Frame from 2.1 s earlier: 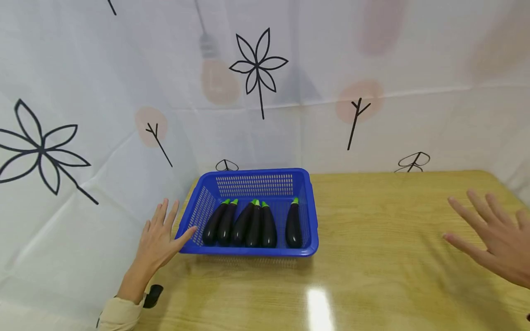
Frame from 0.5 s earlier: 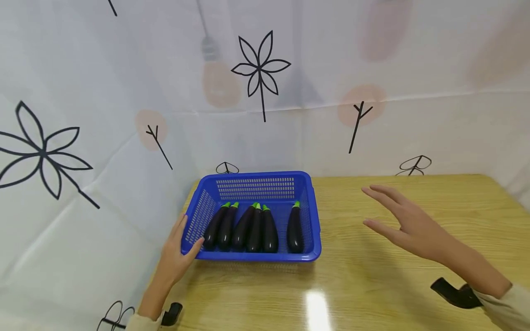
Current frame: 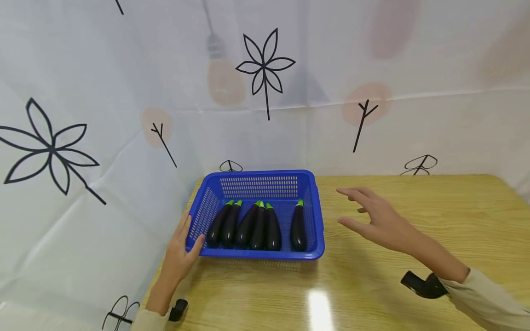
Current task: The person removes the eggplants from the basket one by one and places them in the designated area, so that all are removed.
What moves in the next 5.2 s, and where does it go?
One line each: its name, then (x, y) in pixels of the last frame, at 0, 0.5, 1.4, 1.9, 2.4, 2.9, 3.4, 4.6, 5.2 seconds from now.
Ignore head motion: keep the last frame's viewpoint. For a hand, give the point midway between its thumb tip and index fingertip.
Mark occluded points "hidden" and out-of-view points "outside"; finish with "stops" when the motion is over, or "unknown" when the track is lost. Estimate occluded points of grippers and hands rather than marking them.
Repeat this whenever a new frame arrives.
dark purple eggplant: (298, 228) (298, 228) (298, 228) (298, 228) (294, 233) (292, 230) (293, 222) (318, 212) (329, 209)
right hand: (346, 205) (323, 202) (294, 210) (293, 219) (291, 217) (286, 214) (286, 207) (312, 195) (322, 192)

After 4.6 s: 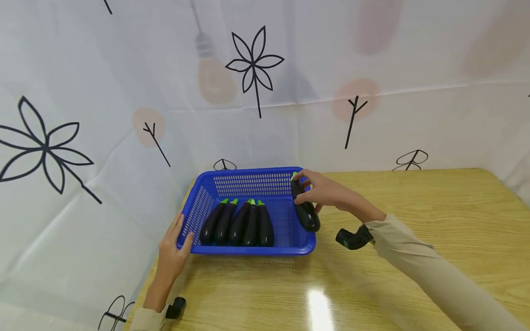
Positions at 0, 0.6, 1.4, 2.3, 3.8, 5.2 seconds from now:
dark purple eggplant: (304, 205) (315, 202) (329, 201) (331, 205) (328, 214) (318, 214)
right hand: (302, 190) (312, 187) (327, 187) (333, 193) (330, 204) (328, 186)

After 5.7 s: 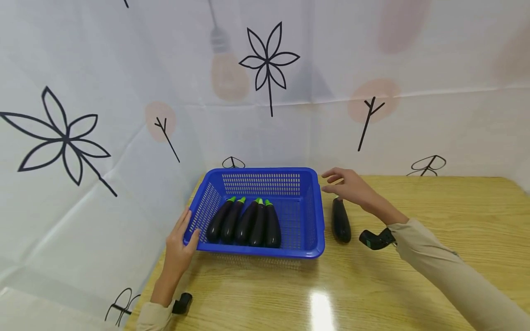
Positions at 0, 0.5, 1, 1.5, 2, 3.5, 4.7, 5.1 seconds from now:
dark purple eggplant: (272, 225) (272, 225) (272, 225) (272, 225) (272, 225) (275, 225) (278, 221) (282, 217)
right hand: (330, 183) (316, 182) (301, 188) (287, 196) (282, 202) (278, 220) (281, 206) (284, 202)

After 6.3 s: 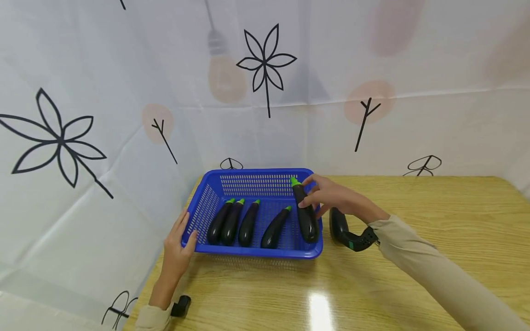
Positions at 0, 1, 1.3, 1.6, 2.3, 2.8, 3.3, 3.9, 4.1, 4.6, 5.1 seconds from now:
dark purple eggplant: (305, 212) (321, 211) (326, 210) (329, 210) (338, 211) (342, 212) (346, 213) (350, 215) (351, 217) (354, 221) (357, 223)
right hand: (308, 195) (326, 193) (331, 193) (334, 194) (343, 195) (348, 198) (351, 199) (355, 201) (356, 202) (360, 207) (364, 208)

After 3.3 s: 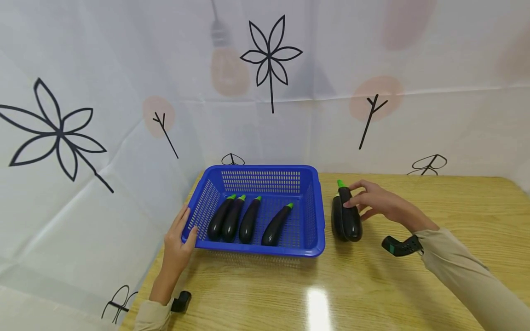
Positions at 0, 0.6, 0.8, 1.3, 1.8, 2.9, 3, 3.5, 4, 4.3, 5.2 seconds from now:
dark purple eggplant: (350, 212) (353, 214) (355, 216) (357, 221) (360, 222) (361, 218) (361, 218) (364, 219) (359, 218) stops
right hand: (355, 197) (358, 200) (360, 201) (364, 206) (367, 207) (366, 204) (365, 204) (367, 204) (367, 201) (363, 196) (341, 189)

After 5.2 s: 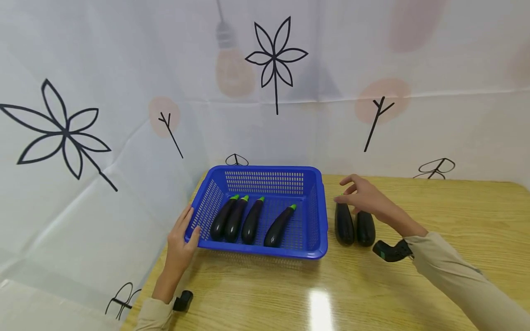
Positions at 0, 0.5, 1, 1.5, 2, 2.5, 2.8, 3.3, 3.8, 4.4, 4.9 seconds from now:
right hand: (345, 192) (334, 193) (322, 193) (308, 198) (295, 204) (287, 211) (283, 215) (279, 221) (281, 212) (282, 202) (285, 201)

